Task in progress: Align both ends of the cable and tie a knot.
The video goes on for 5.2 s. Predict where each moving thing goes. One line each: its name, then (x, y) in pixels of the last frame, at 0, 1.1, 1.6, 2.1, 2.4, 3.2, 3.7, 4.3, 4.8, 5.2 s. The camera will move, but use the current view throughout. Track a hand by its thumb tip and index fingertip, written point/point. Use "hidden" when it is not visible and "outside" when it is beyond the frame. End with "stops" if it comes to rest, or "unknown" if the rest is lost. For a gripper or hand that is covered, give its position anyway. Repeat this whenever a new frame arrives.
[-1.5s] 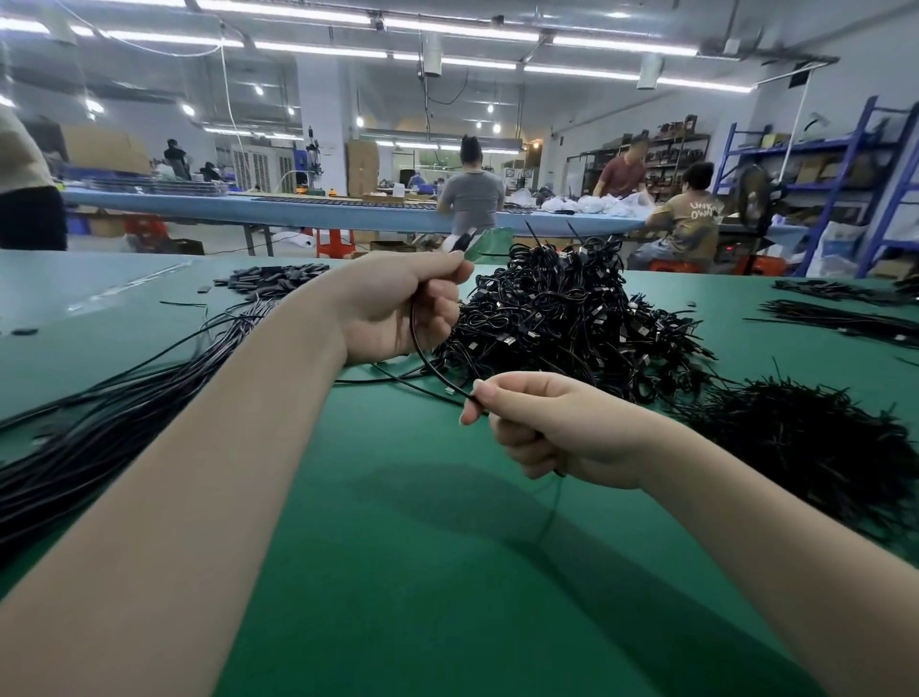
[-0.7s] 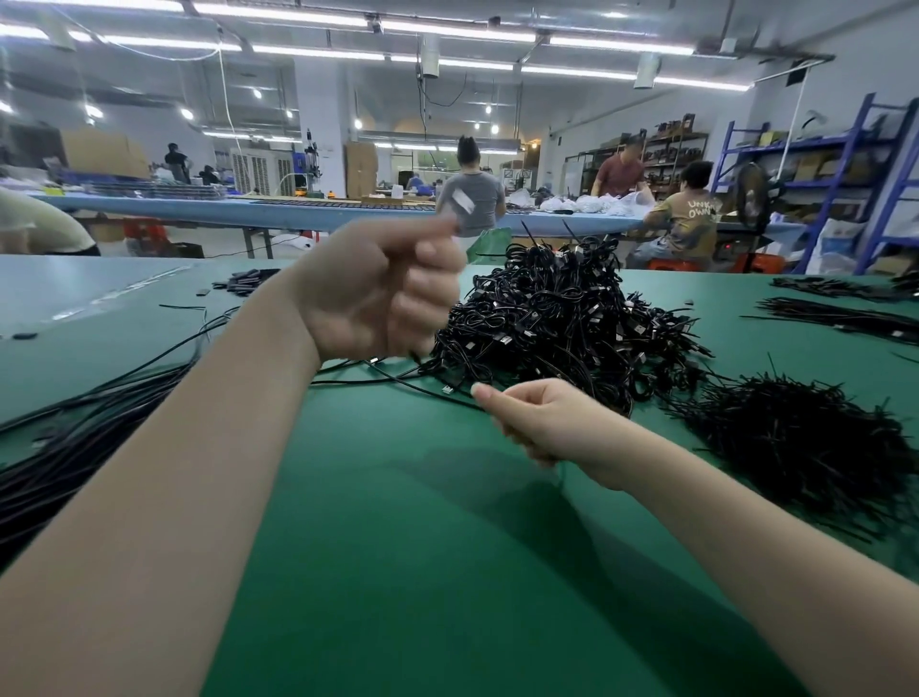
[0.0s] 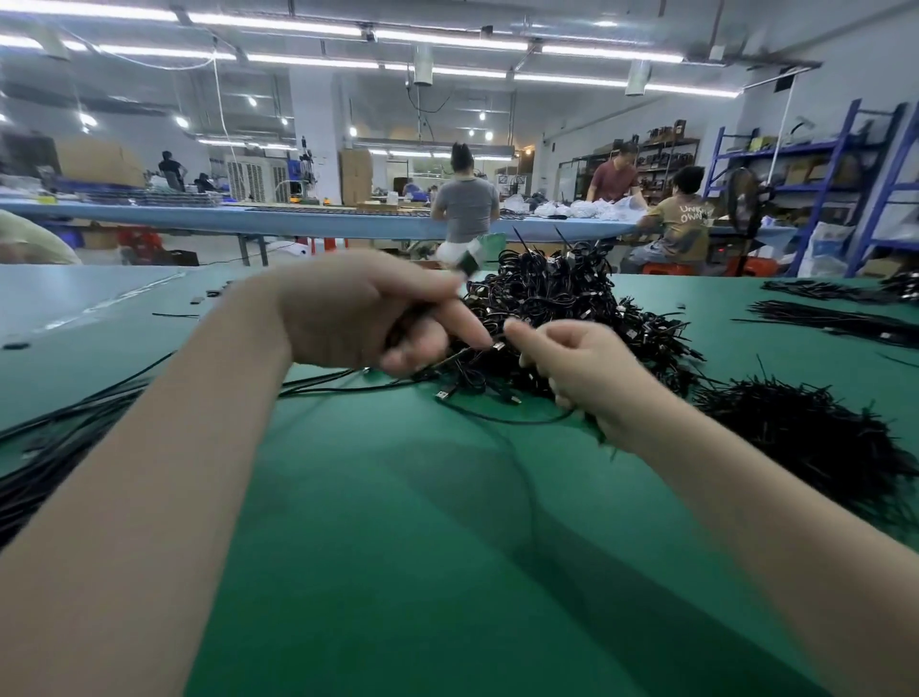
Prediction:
black USB cable: (419, 316) (457, 302) (501, 354) (504, 338) (520, 349) (541, 414) (482, 384) (478, 367) (502, 396) (535, 408)
black twist tie: hidden hidden hidden hidden hidden hidden hidden (658, 347) (512, 422) (531, 386)
left hand: (474, 287)/(482, 342) (461, 216)/(481, 232) (499, 305)/(523, 317) (512, 295)/(541, 313) (521, 325)/(536, 355) (522, 415)/(505, 421) (489, 402)/(473, 425) (479, 378)/(467, 413) (513, 404)/(487, 420) (530, 406)/(510, 409)
right hand: (502, 322)/(518, 368) (490, 346)/(463, 363) (510, 343)/(494, 355) (478, 339)/(495, 375) (517, 356)/(523, 391) (569, 415)/(585, 384) (727, 442)/(743, 417) (660, 334)/(676, 347) (501, 392)/(503, 387) (525, 381)/(531, 387)

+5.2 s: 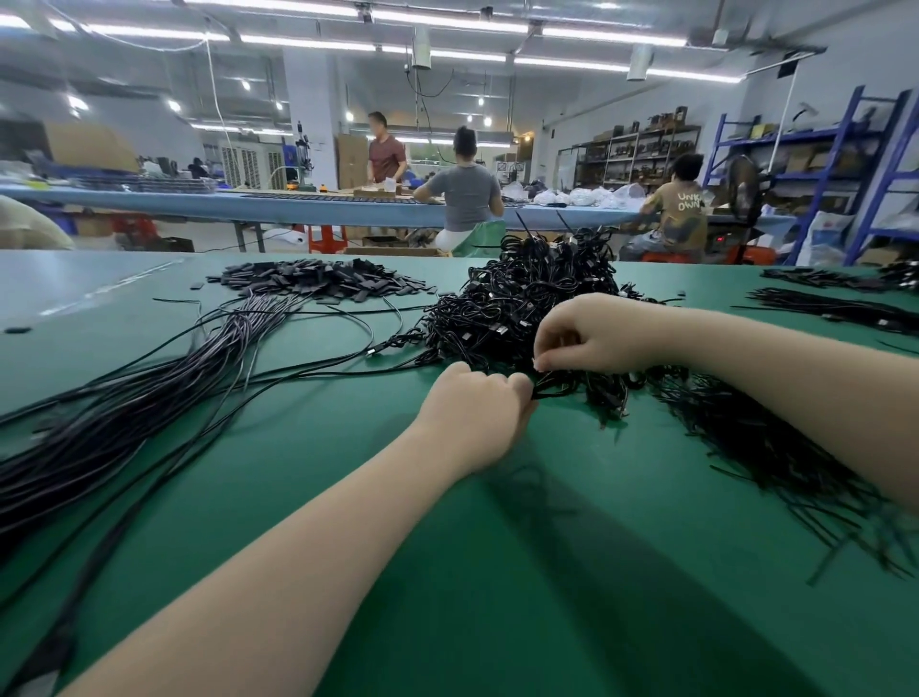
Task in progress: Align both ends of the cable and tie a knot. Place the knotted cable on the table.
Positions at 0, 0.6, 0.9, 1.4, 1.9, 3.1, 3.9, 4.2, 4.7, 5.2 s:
black USB cable: (538, 389) (470, 343) (466, 348) (471, 364) (470, 365) (470, 330) hidden hidden hidden hidden
black twist tie: (536, 368) (472, 358) (468, 364) (481, 354) (477, 351) (476, 333) hidden hidden hidden hidden
black USB cable: hidden hidden hidden hidden hidden hidden (151, 484) (118, 496) (353, 323) (455, 229)
left hand: (534, 388)/(514, 390) (459, 337)/(467, 350) (459, 347)/(468, 363) (474, 342)/(478, 374) (459, 347)/(488, 334) (463, 336)/(474, 374) (154, 510)/(96, 479) (94, 497)/(62, 510) (483, 241)/(476, 252) (384, 191)/(391, 213)
right hand: (530, 362)/(536, 369) (474, 353)/(469, 363) (462, 363)/(462, 372) (501, 357)/(505, 367) (490, 351)/(474, 348) (500, 325)/(502, 334) (501, 404)/(505, 395) (503, 404)/(502, 401) (448, 257)/(447, 242) (537, 281)/(530, 303)

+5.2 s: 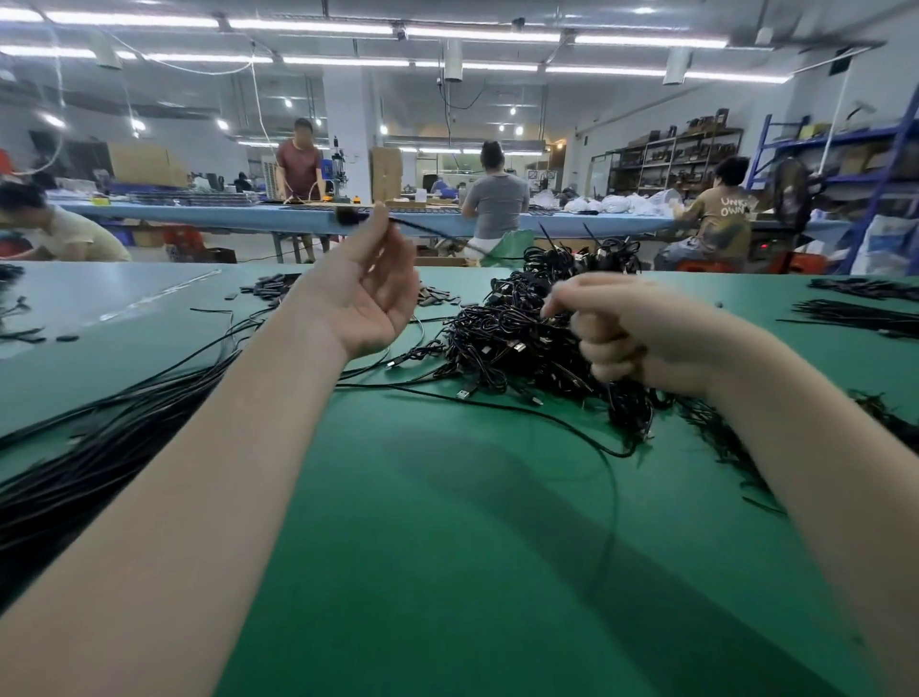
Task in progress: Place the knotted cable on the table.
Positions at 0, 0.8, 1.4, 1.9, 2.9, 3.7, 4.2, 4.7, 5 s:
black USB cable: (467, 244) (402, 247) (435, 261) (446, 273) (493, 339) (554, 427) (465, 370) (451, 359) (452, 358)
left hand: (395, 208)/(402, 230) (424, 139)/(456, 169) (464, 158)/(487, 205) (440, 193)/(470, 218) (502, 303)/(522, 327) (546, 424)/(540, 416) (464, 383)/(455, 408) (452, 378)/(455, 396) (454, 377)/(452, 393)
right hand: (551, 298)/(543, 321) (461, 384)/(460, 434) (494, 378)/(514, 424) (470, 341)/(453, 377) (483, 348)/(495, 366) (544, 424)/(556, 449) (755, 460)/(785, 432) (775, 458)/(777, 455) (754, 401)/(737, 399)

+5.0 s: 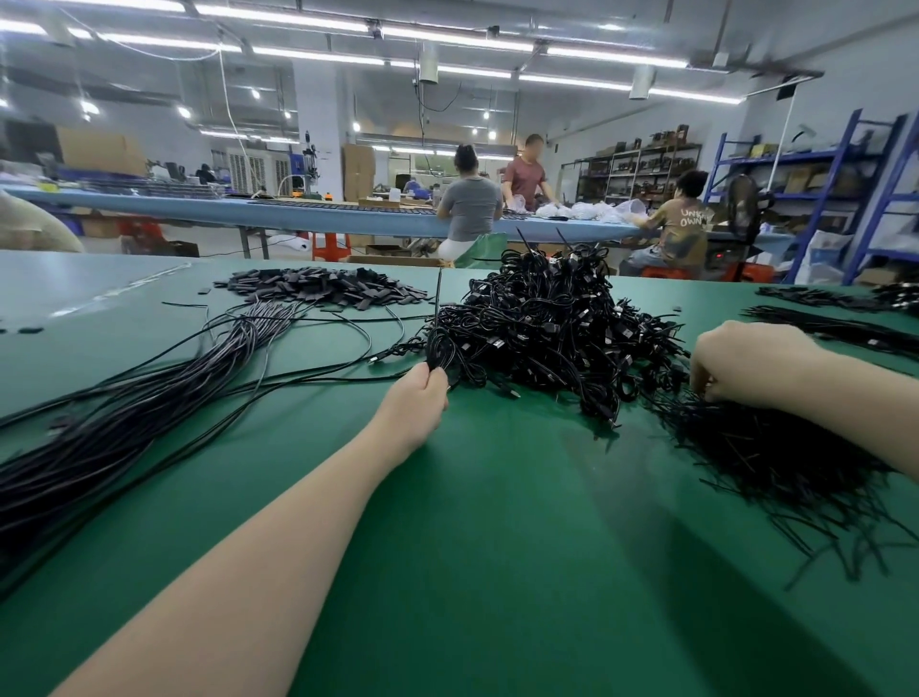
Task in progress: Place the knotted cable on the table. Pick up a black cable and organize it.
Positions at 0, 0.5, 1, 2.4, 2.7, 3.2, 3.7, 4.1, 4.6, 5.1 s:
black USB cable: (438, 352) (499, 344) (502, 361) (469, 346) (480, 348) (488, 369) (499, 377) (494, 353) (484, 365) (483, 362)
black twist tie: (695, 385) (551, 334) (506, 357) (479, 362) (486, 371) (497, 366) (493, 376) (499, 347) stops
left hand: (440, 370)/(438, 385) (503, 357)/(496, 381) (518, 366)/(507, 389) (468, 352)/(467, 353) (475, 356)/(476, 360) (475, 327)/(518, 346) (494, 383)/(496, 398) (491, 337)/(503, 370) (476, 360)/(491, 337) (477, 372)/(498, 343)
right hand: (707, 392)/(693, 391) (549, 337)/(555, 333) (517, 357)/(510, 353) (480, 360)/(483, 366) (485, 369)/(486, 371) (507, 369)/(504, 372) (511, 368)/(504, 361) (513, 352)/(503, 351) (505, 360)/(493, 359) (503, 351)/(493, 350)

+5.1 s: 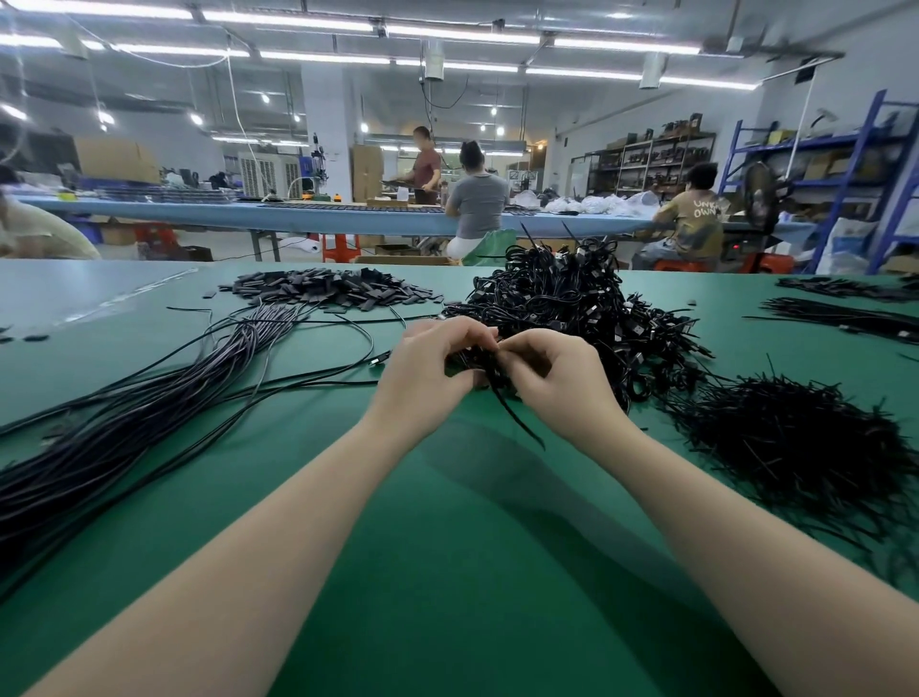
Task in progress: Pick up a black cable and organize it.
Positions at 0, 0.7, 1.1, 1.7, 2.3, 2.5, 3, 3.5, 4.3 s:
black USB cable: (481, 365) (450, 377) (573, 244) hidden hidden hidden hidden hidden hidden
black twist tie: (494, 352) (457, 378) hidden hidden hidden hidden hidden hidden hidden
black USB cable: hidden hidden hidden hidden (68, 456) (9, 478) (380, 339) (515, 279) (408, 340)
left hand: (476, 375)/(496, 345) (452, 375)/(447, 379) (450, 383)/(452, 385) (64, 454)/(15, 460) (64, 462)/outside outside (428, 296)/(422, 304) (437, 333)/(435, 338) (465, 307)/(460, 356)
right hand: (502, 353)/(491, 352) (490, 379)/(483, 387) (580, 286)/(580, 228) (486, 418)/(479, 413) (487, 418)/(478, 412) (485, 417)/(477, 410) (428, 325)/(439, 254) (619, 233)/(606, 267) (500, 330)/(533, 373)

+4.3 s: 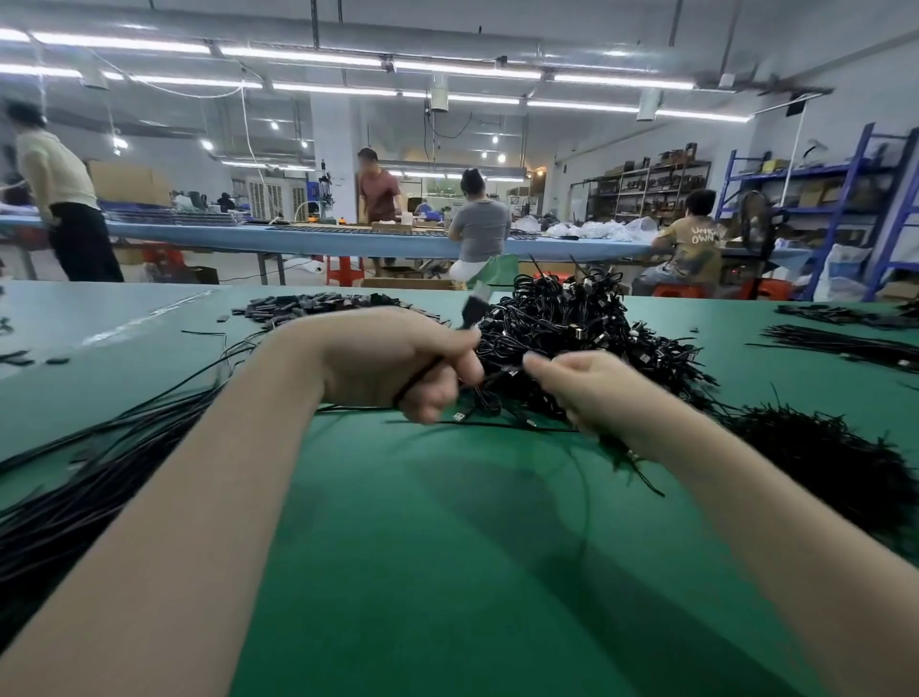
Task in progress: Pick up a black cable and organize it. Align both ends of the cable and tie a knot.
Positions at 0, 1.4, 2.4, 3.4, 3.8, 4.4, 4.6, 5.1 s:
black USB cable: (431, 371) (461, 324) (484, 372) (522, 437) (466, 390) (441, 388) (459, 399) (452, 392)
black twist tie: hidden hidden hidden hidden hidden hidden (713, 397) (738, 390)
left hand: (487, 342)/(484, 388) (462, 259)/(511, 275) (488, 333)/(504, 353) (499, 466)/(489, 462) (463, 403)/(451, 431) (443, 398)/(445, 430) (456, 409)/(445, 444) (452, 399)/(446, 432)
right hand: (518, 361)/(550, 403) (470, 342)/(464, 383) (466, 388)/(481, 419) (525, 439)/(542, 455) (628, 387)/(633, 347) (776, 441)/(785, 438) (720, 398)/(734, 403) (720, 370)/(731, 374)

